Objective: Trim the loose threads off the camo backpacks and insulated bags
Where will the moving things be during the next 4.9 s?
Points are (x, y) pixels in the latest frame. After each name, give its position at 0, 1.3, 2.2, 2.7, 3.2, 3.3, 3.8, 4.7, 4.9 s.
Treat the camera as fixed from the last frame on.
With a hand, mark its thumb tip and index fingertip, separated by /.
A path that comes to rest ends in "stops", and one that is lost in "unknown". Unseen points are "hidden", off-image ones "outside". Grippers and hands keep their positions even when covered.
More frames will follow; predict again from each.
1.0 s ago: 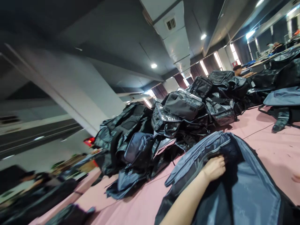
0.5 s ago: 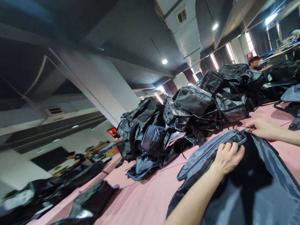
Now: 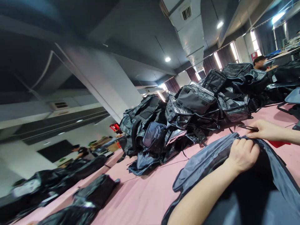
camo backpack with gray lining: (239, 184) (219, 198) (230, 193) (224, 191) (224, 192) (224, 192) (225, 193) (227, 197) (227, 197)
black and red thread snips: (251, 129) hidden hidden hidden (230, 129) (230, 128) (230, 128) (212, 149) (212, 150)
left hand: (254, 148)/(252, 148) (176, 176)/(177, 181) (205, 151)/(207, 151) (204, 152)/(206, 154) (205, 153)/(207, 155) (205, 153)/(208, 153) (206, 155)/(209, 155) (208, 157)/(210, 160) (208, 158)/(210, 158)

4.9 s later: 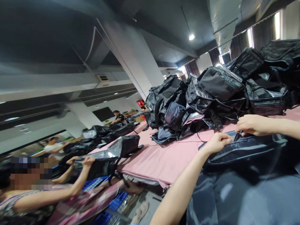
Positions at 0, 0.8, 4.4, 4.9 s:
camo backpack with gray lining: (248, 180) (247, 181) (250, 211) (256, 212)
black and red thread snips: (239, 134) (235, 136) hidden outside
left hand: (231, 141)/(233, 142) (231, 141)/(228, 144) (229, 148)/(228, 146) (224, 142)/(225, 143)

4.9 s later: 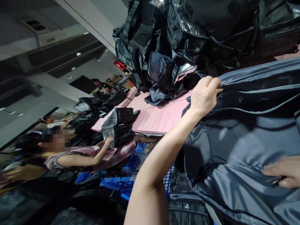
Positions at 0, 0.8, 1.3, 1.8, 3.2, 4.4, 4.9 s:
camo backpack with gray lining: (244, 144) (246, 115) (241, 115) stops
black and red thread snips: (277, 181) (278, 149) (276, 128) hidden (274, 142) (270, 144) (274, 144)
left hand: (219, 87)/(220, 88) (232, 137)/(238, 137) (242, 143)/(245, 140) (253, 134)/(252, 137) (256, 134)/(253, 137) (254, 136)/(252, 138) (245, 133)/(250, 137)
right hand: (278, 173)/(259, 165) (266, 141)/(264, 143) (264, 121)/(276, 130) unknown

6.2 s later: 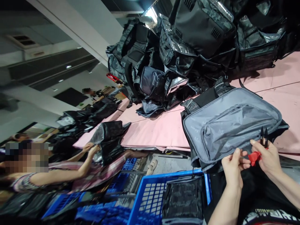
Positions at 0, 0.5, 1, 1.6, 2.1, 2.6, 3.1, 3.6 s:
black and red thread snips: (264, 140) (266, 155) (261, 156) (264, 154) (266, 155) (266, 151) (265, 150) (263, 154)
right hand: (250, 140)/(257, 146) (258, 155)/(259, 150) (258, 158)/(259, 153) (259, 157)/(262, 153) (259, 157)/(259, 152) (260, 153)/(257, 149) (260, 151)/(257, 147) (258, 156)/(257, 153)

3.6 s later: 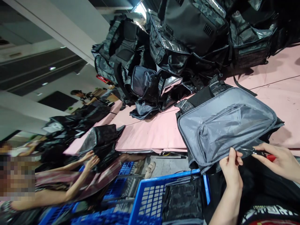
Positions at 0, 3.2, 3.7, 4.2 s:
camo backpack with gray lining: (227, 128) (222, 142) (221, 140) (216, 139)
black and red thread snips: (260, 153) hidden hidden (224, 154)
left hand: (232, 147)/(241, 155) (191, 155)/(195, 157) (198, 148)/(197, 156) (194, 153)/(195, 161)

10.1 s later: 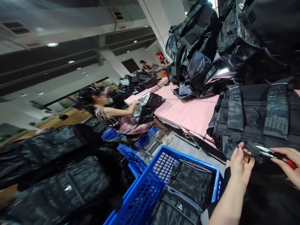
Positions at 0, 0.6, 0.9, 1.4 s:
black and red thread snips: (274, 155) (249, 151) (251, 151) (263, 149)
left hand: (242, 148)/(242, 145) (249, 155)/(250, 156) (249, 155)/(250, 156) (245, 154)/(239, 151)
right hand: (274, 159)/(271, 153) (253, 150)/(249, 149) (254, 151)/(250, 147) (259, 150)/(257, 145)

